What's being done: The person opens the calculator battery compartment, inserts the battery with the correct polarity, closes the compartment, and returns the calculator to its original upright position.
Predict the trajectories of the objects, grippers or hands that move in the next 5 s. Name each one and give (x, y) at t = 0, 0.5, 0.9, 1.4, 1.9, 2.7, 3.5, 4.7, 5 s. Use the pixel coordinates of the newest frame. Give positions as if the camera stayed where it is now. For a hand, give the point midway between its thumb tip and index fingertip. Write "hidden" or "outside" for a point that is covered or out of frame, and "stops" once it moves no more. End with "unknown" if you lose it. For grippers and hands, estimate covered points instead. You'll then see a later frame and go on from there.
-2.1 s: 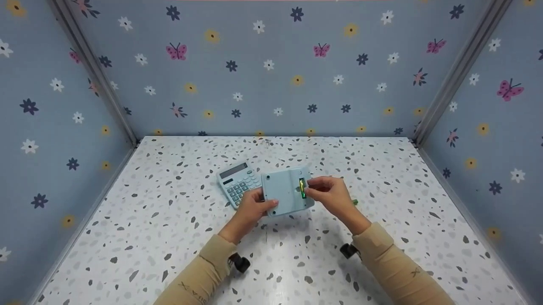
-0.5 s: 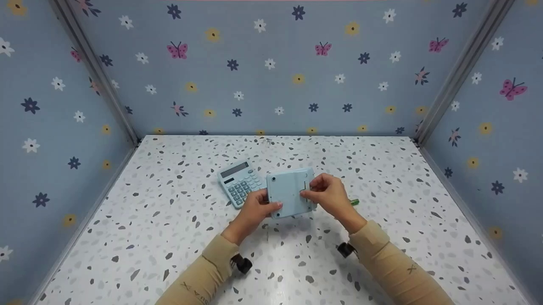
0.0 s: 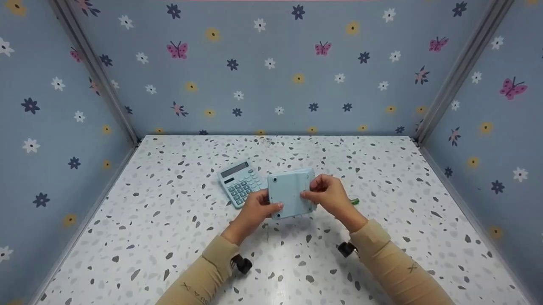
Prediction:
right hand: (300, 187) (301, 184) (302, 179) (301, 179) (303, 180) (307, 180) stops

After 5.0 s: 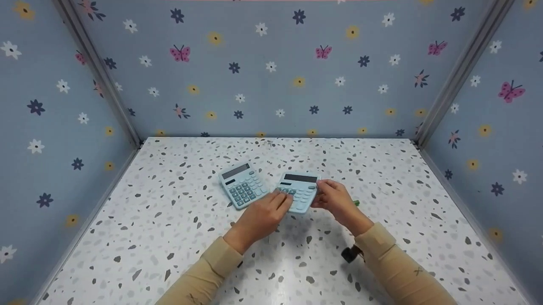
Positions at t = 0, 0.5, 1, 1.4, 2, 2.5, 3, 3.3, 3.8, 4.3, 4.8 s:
light blue calculator: (296, 191) (299, 192) (302, 192) (302, 192) (305, 194) (305, 190) (307, 184) (306, 177) (307, 167) (310, 159) (310, 157)
left hand: (283, 197) (285, 197) (285, 199) (284, 195) (282, 195) (283, 195) (285, 190) (285, 183) (287, 173) (292, 167) (292, 163)
right hand: (308, 179) (311, 179) (315, 178) (317, 178) (319, 176) (321, 171) (324, 168) (323, 164) (324, 157) stops

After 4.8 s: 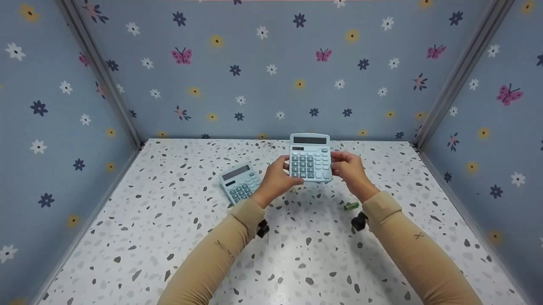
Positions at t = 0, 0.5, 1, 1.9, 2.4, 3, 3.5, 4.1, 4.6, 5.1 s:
light blue calculator: (310, 158) (309, 160) (309, 165) (306, 177) stops
left hand: (292, 165) (292, 166) (292, 171) (289, 186) (291, 189) (286, 182) (277, 173) (264, 171) (249, 170) (232, 170)
right hand: (324, 155) (322, 158) (321, 163) (319, 175) (318, 177) (319, 171) (316, 164) (308, 162) (298, 163) (290, 171)

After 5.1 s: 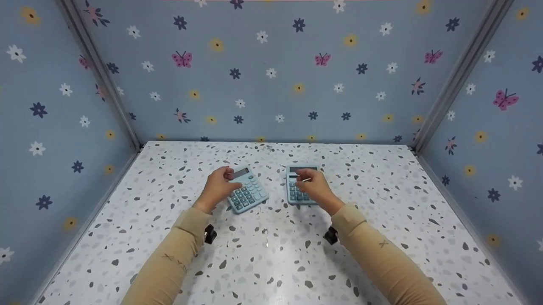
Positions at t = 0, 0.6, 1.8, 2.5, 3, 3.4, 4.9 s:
light blue calculator: (245, 189) (245, 189) (245, 189) (245, 187) (245, 188) (246, 188) (254, 182)
left hand: (231, 173) (218, 173) (214, 176) (214, 177) (213, 177) (214, 178) (225, 168)
right hand: (289, 174) (279, 177) (262, 186) (260, 188) (260, 189) (261, 189) (268, 184)

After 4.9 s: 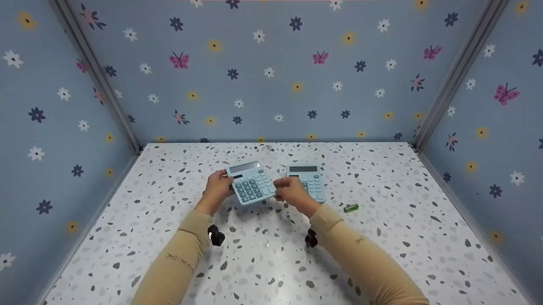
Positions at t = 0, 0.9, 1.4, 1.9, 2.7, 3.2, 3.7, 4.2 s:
light blue calculator: (251, 183) (261, 182) (267, 185) (284, 197) (295, 214) (299, 216) (311, 207) (315, 203)
left hand: (225, 169) (236, 167) (244, 168) (263, 176) (282, 187) (285, 187) (286, 192) (292, 207)
right hand: (268, 184) (277, 187) (283, 186) (297, 179) (303, 187) (308, 189) (319, 185) (324, 183)

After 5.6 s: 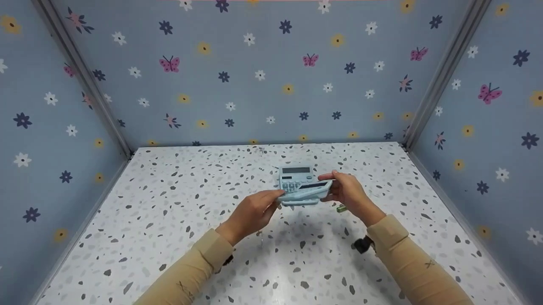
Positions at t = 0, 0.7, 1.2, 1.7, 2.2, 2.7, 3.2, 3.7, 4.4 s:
light blue calculator: (305, 191) (296, 187) (296, 188) (295, 193) (292, 191) stops
right hand: (317, 172) (314, 174) (313, 173) (312, 174) (306, 174) (301, 177) stops

